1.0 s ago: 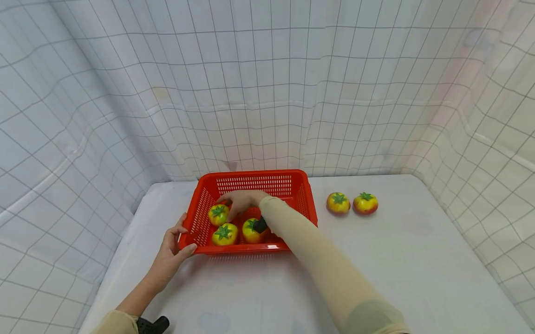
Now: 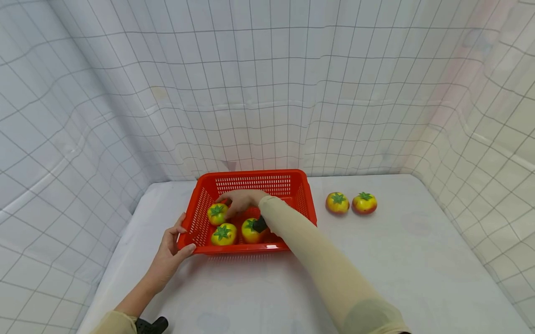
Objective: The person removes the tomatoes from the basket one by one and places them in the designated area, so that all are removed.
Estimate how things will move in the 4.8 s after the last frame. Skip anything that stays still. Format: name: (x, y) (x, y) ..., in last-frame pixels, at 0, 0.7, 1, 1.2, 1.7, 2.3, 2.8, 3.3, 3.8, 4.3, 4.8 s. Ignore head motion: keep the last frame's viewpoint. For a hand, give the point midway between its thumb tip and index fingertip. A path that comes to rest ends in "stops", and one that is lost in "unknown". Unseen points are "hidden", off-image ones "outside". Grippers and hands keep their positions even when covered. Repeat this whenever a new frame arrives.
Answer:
yellow-red tomato with green top: (218, 214) (217, 212) (217, 213) (217, 214) (219, 205) (227, 193) (236, 185) (250, 180) (269, 181) (289, 178) (308, 174)
right hand: (211, 212) (207, 211) (207, 213) (207, 213) (209, 205) (218, 192) (227, 183) (240, 178) (260, 178) (280, 175) (299, 171)

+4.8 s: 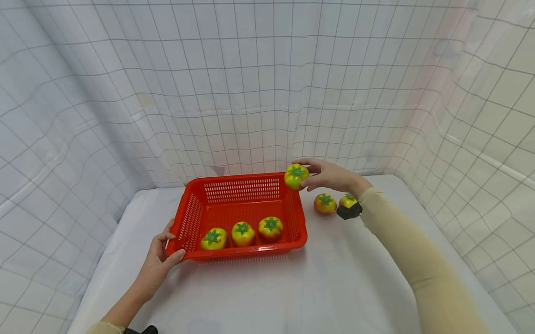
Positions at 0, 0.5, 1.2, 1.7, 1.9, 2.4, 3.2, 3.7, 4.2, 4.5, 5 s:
yellow-red tomato with green top: (297, 176) (315, 176) (342, 176) (357, 180) (364, 182) (378, 188) (380, 200) stops
right hand: (288, 174) (305, 173) (333, 173) (349, 176) (357, 177) (370, 184) (372, 196) stops

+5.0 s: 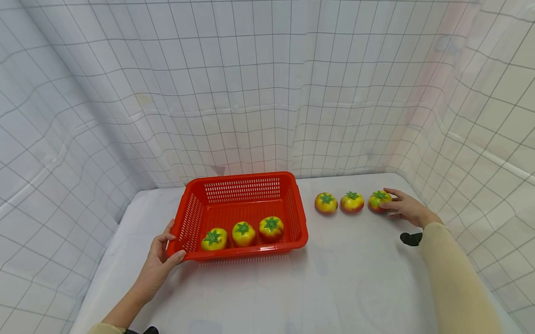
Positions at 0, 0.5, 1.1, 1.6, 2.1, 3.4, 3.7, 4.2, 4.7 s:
right hand: (373, 197) (381, 200) (394, 194) (387, 183) (355, 178) (296, 183) (286, 186) (271, 195) (262, 201)

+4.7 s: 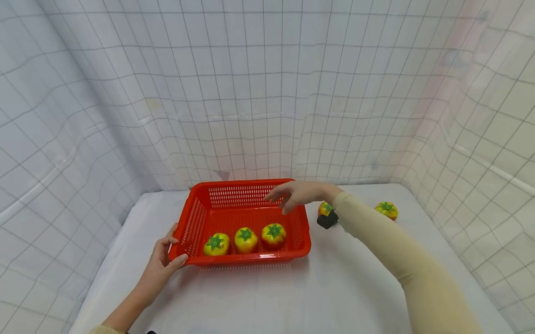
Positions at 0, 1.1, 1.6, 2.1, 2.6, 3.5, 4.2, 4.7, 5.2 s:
yellow-red tomato with green top: (273, 235) (273, 235) (273, 235) (273, 235) (273, 236) (271, 231) (276, 218) (289, 205) (306, 198)
right hand: (266, 207) (264, 228) (264, 233) (263, 234) (264, 235) (263, 231) (266, 218) (280, 204) (298, 197)

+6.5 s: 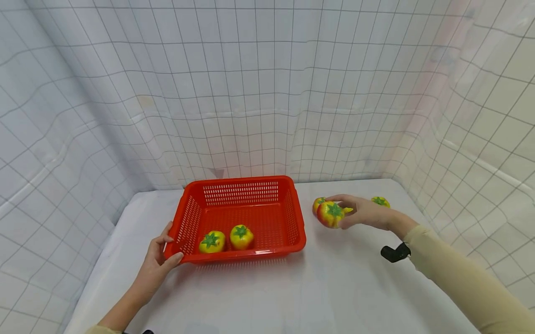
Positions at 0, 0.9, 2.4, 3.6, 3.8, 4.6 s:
yellow-red tomato with green top: (331, 214) (331, 232) (331, 237) stops
right hand: (325, 213) (323, 230) (321, 235) (323, 234) (324, 233) (338, 225)

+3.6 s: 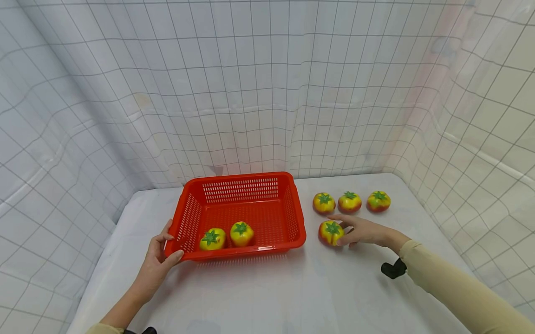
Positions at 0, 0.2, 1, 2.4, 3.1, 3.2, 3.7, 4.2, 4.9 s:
right hand: (324, 230) (325, 229) (338, 220) (288, 194) (261, 197) (258, 197) (241, 203) (231, 211) (233, 224)

